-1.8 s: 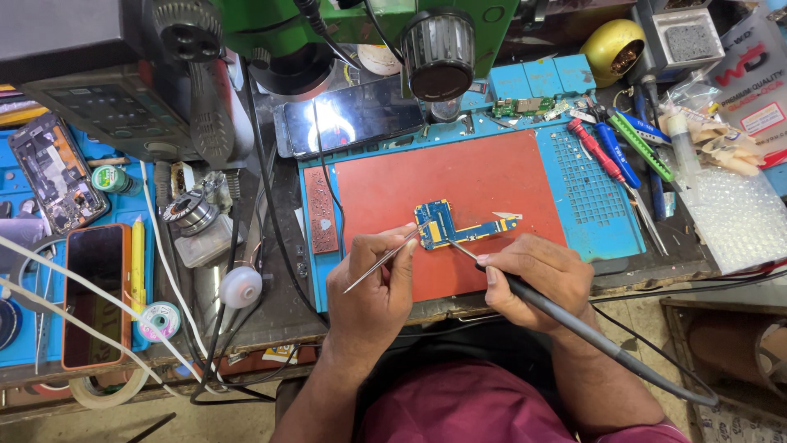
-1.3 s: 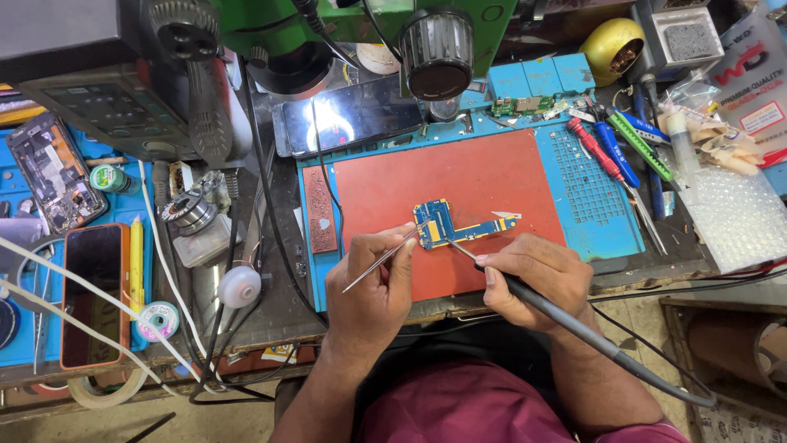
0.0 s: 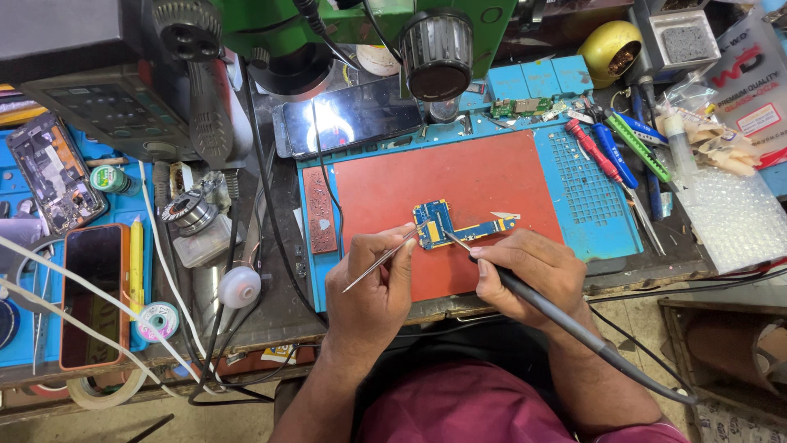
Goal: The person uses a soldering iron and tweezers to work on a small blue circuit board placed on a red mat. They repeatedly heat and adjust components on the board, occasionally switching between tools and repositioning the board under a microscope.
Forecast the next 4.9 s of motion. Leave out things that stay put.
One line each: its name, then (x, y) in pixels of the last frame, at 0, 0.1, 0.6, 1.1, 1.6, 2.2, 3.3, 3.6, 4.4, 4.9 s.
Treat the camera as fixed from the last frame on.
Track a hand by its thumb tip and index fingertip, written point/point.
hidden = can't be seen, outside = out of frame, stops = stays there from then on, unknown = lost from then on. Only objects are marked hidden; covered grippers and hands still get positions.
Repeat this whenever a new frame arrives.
grey-handled soldering iron: (539, 302) (538, 311) (519, 355) (515, 433) outside outside outside outside outside outside
metal tweezers: (380, 262) (378, 270) (360, 312) (353, 382) (328, 435) outside outside outside outside outside
left hand: (411, 242)/(396, 245) (408, 247)/(393, 251) (391, 290)/(374, 294) (385, 362)/(367, 367) (359, 413)/(340, 417) outside outside outside (310, 434)/(290, 438) (292, 426)/(272, 430)
right hand: (483, 261)/(483, 251) (480, 265)/(478, 256) (458, 305)/(458, 297) (453, 377)/(452, 373) (425, 423)/(425, 413) outside outside outside outside outside

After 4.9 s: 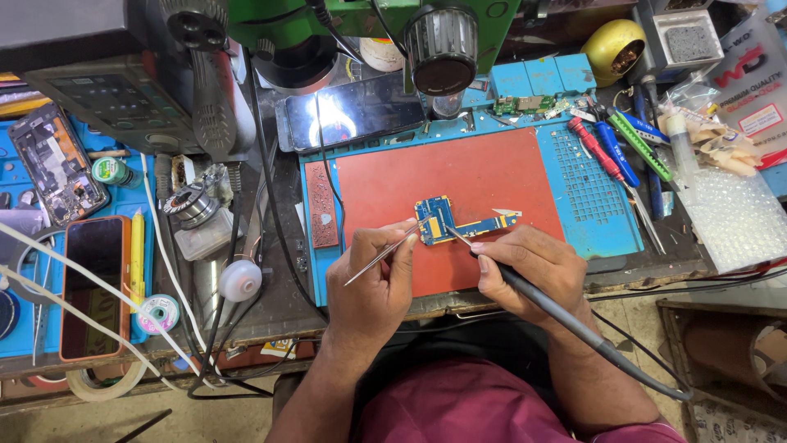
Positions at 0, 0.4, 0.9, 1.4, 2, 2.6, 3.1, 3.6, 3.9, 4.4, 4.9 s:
grey-handled soldering iron: (540, 298) (488, 226) (487, 225) (489, 224) (490, 227) (486, 229) (482, 232) (472, 241) (469, 250) (469, 258) (507, 220)
metal tweezers: (382, 253) (358, 193) (357, 192) (358, 190) (359, 193) (357, 197) (356, 202) (346, 211) (341, 221) (341, 230) (385, 195)
left hand: (412, 236)/(395, 237) (384, 181)/(368, 181) (383, 177)/(368, 178) (385, 175)/(370, 175) (386, 177)/(371, 178) (384, 183)/(368, 183) (382, 185)/(367, 186) (372, 195)/(357, 195) (367, 205)/(352, 205) (369, 212)/(354, 212) (408, 181)/(395, 181)
right hand: (482, 257)/(480, 247) (442, 197)/(438, 187) (443, 194)/(440, 187) (448, 194)/(444, 187) (448, 197)/(445, 190) (445, 200)/(441, 193) (442, 202)/(438, 193) (430, 209)/(427, 200) (424, 218)/(422, 209) (426, 222)/(425, 213) (460, 191)/(459, 179)

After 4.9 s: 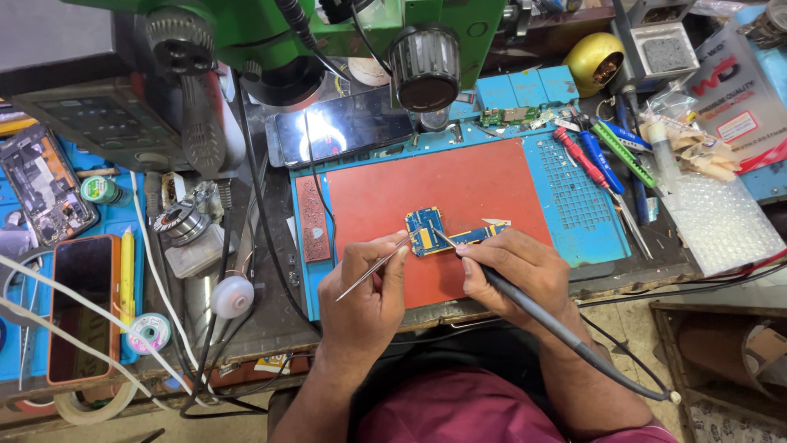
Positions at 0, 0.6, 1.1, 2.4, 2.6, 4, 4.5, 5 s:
grey-handled soldering iron: (524, 302) (519, 299) (517, 297) (536, 287) (536, 287) (542, 289) stops
metal tweezers: (374, 268) (373, 267) (372, 266) (385, 265) (387, 264) (392, 262) (396, 262) (399, 261)
left hand: (401, 249)/(385, 250) (402, 248)/(386, 250) (403, 247)/(384, 248) (414, 245)/(396, 247) (416, 245)/(398, 246) (422, 243)/(404, 244) stops
right hand: (464, 261)/(463, 249) (461, 257)/(459, 243) (458, 256)/(456, 240) (475, 248)/(482, 235) (476, 247)/(482, 234) (482, 248)/(486, 234) stops

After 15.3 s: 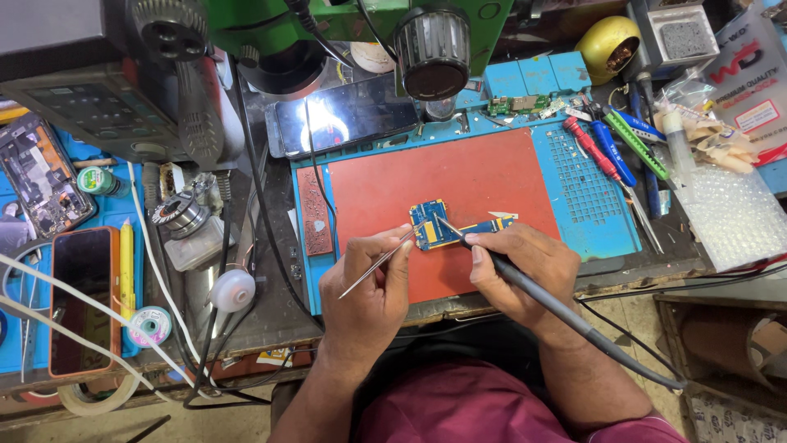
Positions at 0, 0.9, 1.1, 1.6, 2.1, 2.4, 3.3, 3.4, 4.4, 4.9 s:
grey-handled soldering iron: (536, 290) (537, 291) (536, 291) (540, 294) (543, 296) (546, 299) (554, 306) (554, 306) outside hidden
metal tweezers: (376, 265) (376, 265) (377, 266) (378, 264) (378, 264) (378, 263) (377, 263) (377, 263) (360, 269) (352, 264)
left hand: (407, 243)/(390, 245) (408, 244)/(391, 246) (408, 244)/(391, 246) (408, 244)/(392, 245) (409, 242)/(393, 244) (408, 242)/(391, 244) (408, 241)/(391, 243) (408, 241)/(391, 243) (390, 251)/(375, 251) (381, 252)/(372, 246)
right hand: (476, 247)/(476, 235) (476, 246)/(476, 234) (476, 247)/(476, 235) (480, 249)/(479, 237) (483, 251)/(483, 241) (486, 253)/(483, 244) (494, 259)/(491, 255) (494, 260)/(490, 254) (783, 57)/(778, 56) unknown

